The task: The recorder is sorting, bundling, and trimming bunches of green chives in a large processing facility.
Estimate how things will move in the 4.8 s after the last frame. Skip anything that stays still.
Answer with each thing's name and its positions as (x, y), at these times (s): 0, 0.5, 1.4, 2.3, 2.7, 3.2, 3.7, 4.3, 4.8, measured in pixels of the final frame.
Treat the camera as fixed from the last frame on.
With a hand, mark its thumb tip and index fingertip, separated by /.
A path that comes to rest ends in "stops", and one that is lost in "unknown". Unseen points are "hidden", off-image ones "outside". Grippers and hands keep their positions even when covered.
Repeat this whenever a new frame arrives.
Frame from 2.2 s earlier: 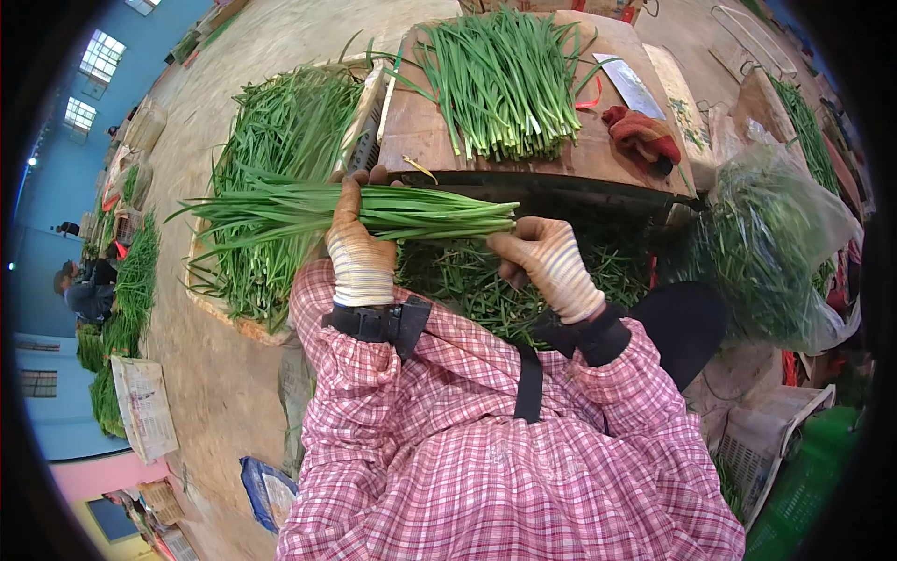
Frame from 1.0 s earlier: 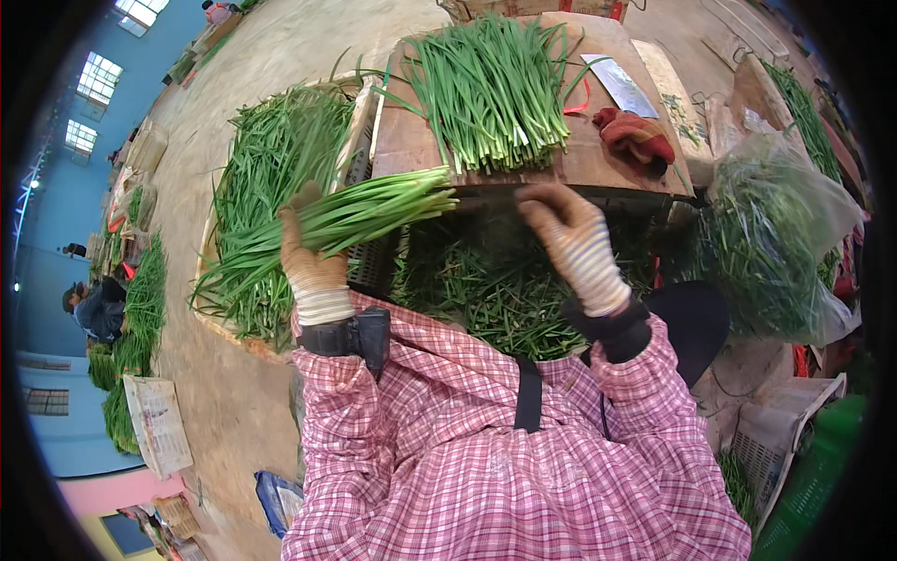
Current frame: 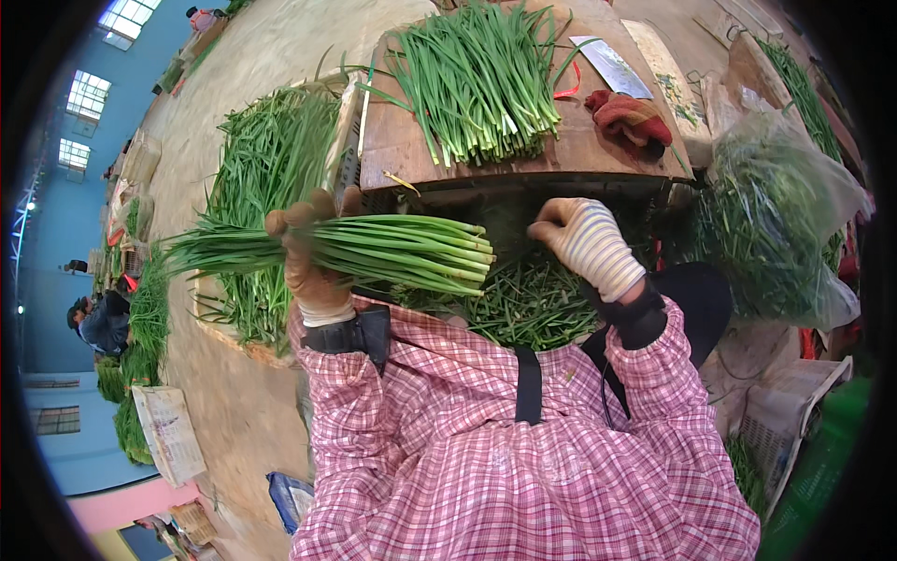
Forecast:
small bunch of green chives: (339, 247) (333, 230) (395, 189) (388, 190) (392, 188) (388, 186) (399, 188) (398, 186) (407, 184)
left hand: (293, 239)/(279, 229) (312, 205)/(314, 191) (437, 221)/(464, 192) (426, 200)/(449, 183) (439, 213)/(442, 181) (423, 208)/(440, 181) (435, 219)/(448, 202) (422, 216)/(444, 188) (437, 217)/(453, 197)
right hand: (535, 225)/(544, 225) (495, 246)/(512, 171) (473, 266)/(465, 278) (501, 220)/(501, 202) (473, 215)/(471, 207) (466, 246)/(458, 227) (428, 169)/(430, 168) (478, 213)/(475, 200) (457, 209)/(470, 203)

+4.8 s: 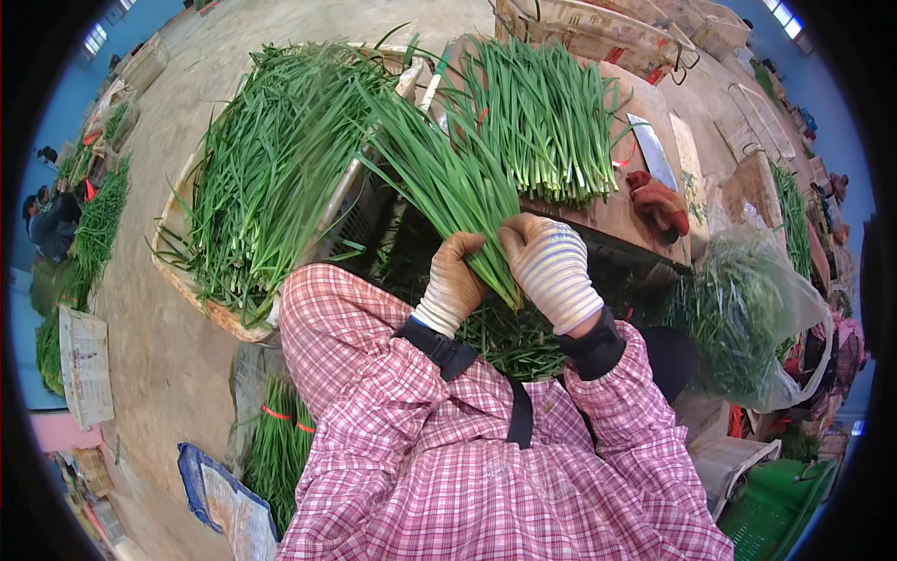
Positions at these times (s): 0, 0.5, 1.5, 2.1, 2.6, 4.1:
small bunch of green chives: (451, 189) (443, 187) (442, 191) (437, 190) (432, 192) (426, 185)
left hand: (472, 232)/(489, 217) (479, 224)/(486, 212) (480, 215)/(491, 200) (482, 211)/(487, 199) (473, 209)/(476, 188) (488, 216)/(483, 193)
right hand: (501, 232)/(510, 230) (522, 224)/(518, 230) (527, 256)/(531, 239) (517, 274)/(534, 267) (545, 308)/(551, 305) (524, 280)/(540, 275)

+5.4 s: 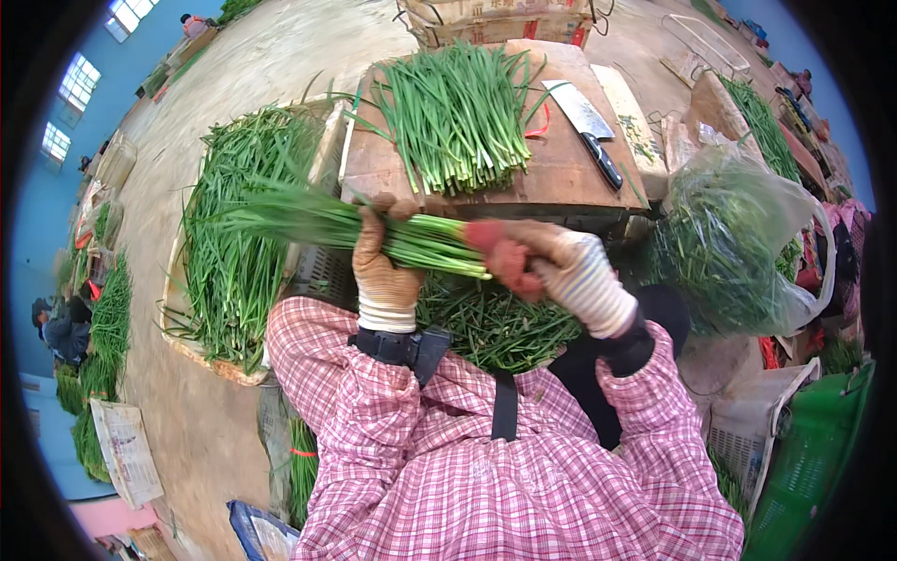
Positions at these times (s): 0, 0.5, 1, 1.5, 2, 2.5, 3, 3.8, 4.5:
small bunch of green chives: (350, 229) (333, 228) (309, 226) (319, 218) (354, 210) (358, 216) (376, 215) (380, 219) (388, 203)
red cloth: (505, 255) (521, 247) (538, 236) (534, 237) (568, 245) (602, 242) (582, 233) (590, 248) (552, 279)
left hand: (346, 214)/(368, 202) (336, 220)/(338, 193) (298, 215)/(306, 189) (313, 182)/(336, 174) (373, 188)/(359, 170) (378, 194)/(371, 173) (412, 185)/(417, 177) (375, 206)/(391, 201) (423, 223)/(435, 192)
right hand: (532, 254)/(508, 219) (522, 224)/(510, 203) (517, 236)/(509, 220) (517, 230)/(525, 205) (548, 218)/(547, 199) (572, 209)/(562, 199) (553, 213)/(547, 197) (553, 231)/(539, 213) (520, 288)/(511, 280)

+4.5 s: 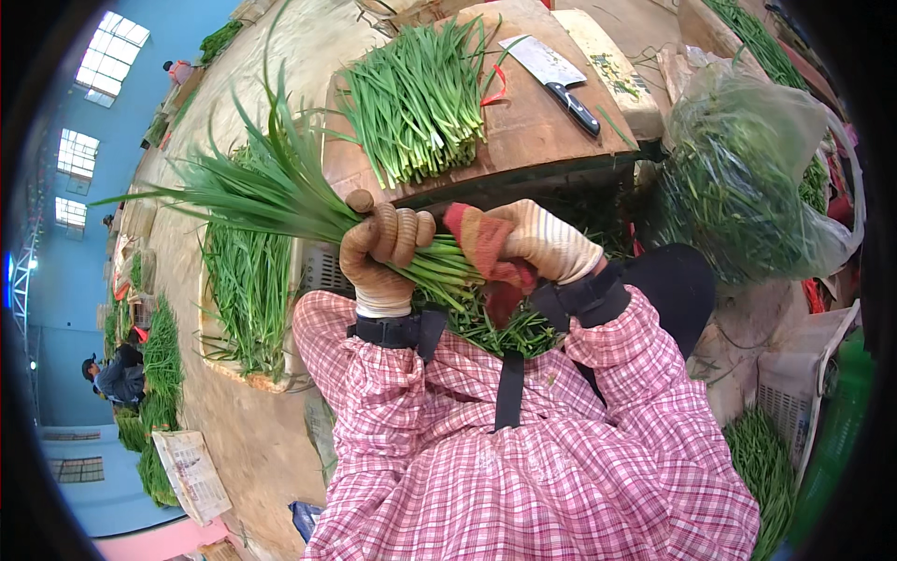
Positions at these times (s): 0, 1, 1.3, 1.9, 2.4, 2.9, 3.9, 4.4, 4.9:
small bunch of green chives: (322, 213) (172, 158) (255, 142) (291, 212) (281, 226) (314, 180) (319, 74) (382, 105) hidden
red cloth: (488, 255) (522, 96) (550, 92) stops
left hand: (363, 222)/(363, 191) (266, 139)/(260, 115) (322, 154)/(309, 143) (289, 198)/(289, 178) (284, 215)/(279, 191) (366, 187)/(371, 162) (342, 69)/(367, 63) (425, 80)/(431, 55) (451, 110)/(451, 76)
right hand: (492, 264)/(483, 257) (509, 108)/(507, 93) (523, 158)/(519, 141) (474, 106)/(476, 103) (456, 197)/(455, 179) (419, 250)/(425, 204) (383, 159)/(403, 150) (410, 120)/(423, 137) (483, 106)/(495, 109)

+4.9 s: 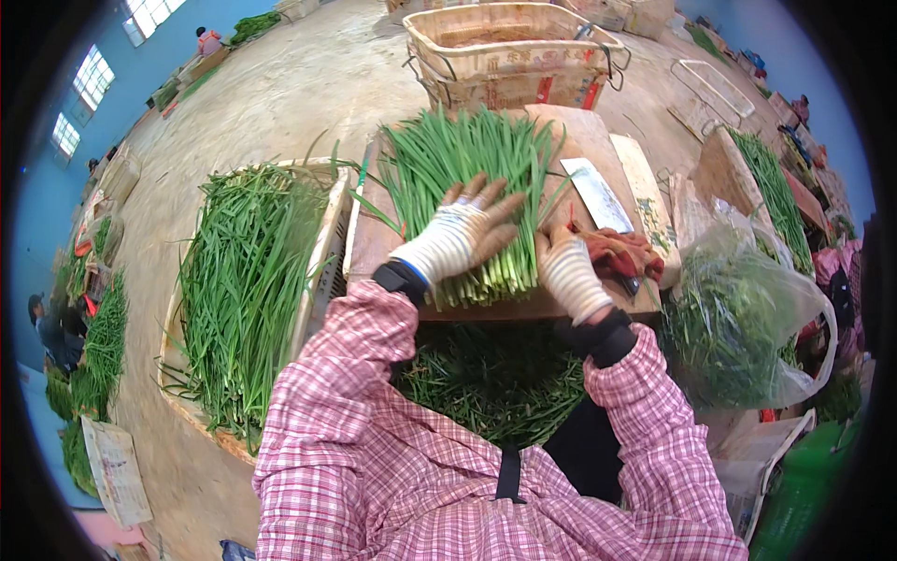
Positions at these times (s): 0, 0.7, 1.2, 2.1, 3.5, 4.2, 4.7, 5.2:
large bundle of green chives: (474, 189) (474, 189) (464, 206) (416, 233) (470, 247) (442, 230) (441, 250) (413, 257)
red tie strip: (559, 232) (560, 226) (556, 212) (519, 168) (502, 239) hidden hidden hidden
left hand: (508, 229)/(516, 190) (403, 233)/(396, 218) (410, 229)/(410, 224) (501, 210)/(496, 215) (515, 197)/(511, 200) (504, 238)/(518, 216) (517, 225)/(514, 209) (509, 220)/(500, 207)
right hand: (534, 229)/(542, 232) (564, 211)/(569, 212) (561, 199)/(561, 199) (515, 172)/(520, 168) (524, 234)/(521, 228) (512, 233)/(517, 232) (531, 211)/(536, 190) (510, 207)/(515, 205)

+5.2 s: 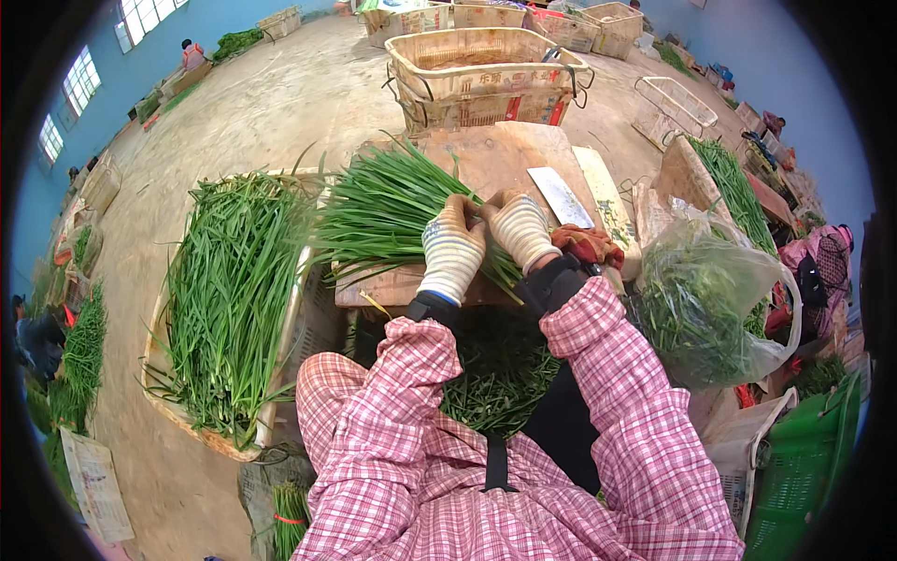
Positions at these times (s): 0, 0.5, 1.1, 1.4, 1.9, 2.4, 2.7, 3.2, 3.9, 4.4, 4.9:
left hand: (480, 218)/(471, 207) (477, 222)/(472, 219) (470, 216)/(465, 216) (472, 204)/(470, 207) (479, 212)/(479, 201) (477, 215)/(481, 205) (476, 217)/(480, 208) (480, 200)/(479, 192) (487, 213)/(487, 199) (471, 206)/(474, 195) (475, 220)/(470, 208)
right hand: (480, 207)/(485, 207) (483, 207)/(487, 208) (483, 208)/(491, 209) (482, 206)/(489, 207) (485, 207)/(492, 208) (487, 203)/(494, 203) (487, 203)/(494, 204) (483, 237)/(482, 230) (490, 244)/(499, 218) (492, 214)/(496, 214) (486, 219)/(492, 214)

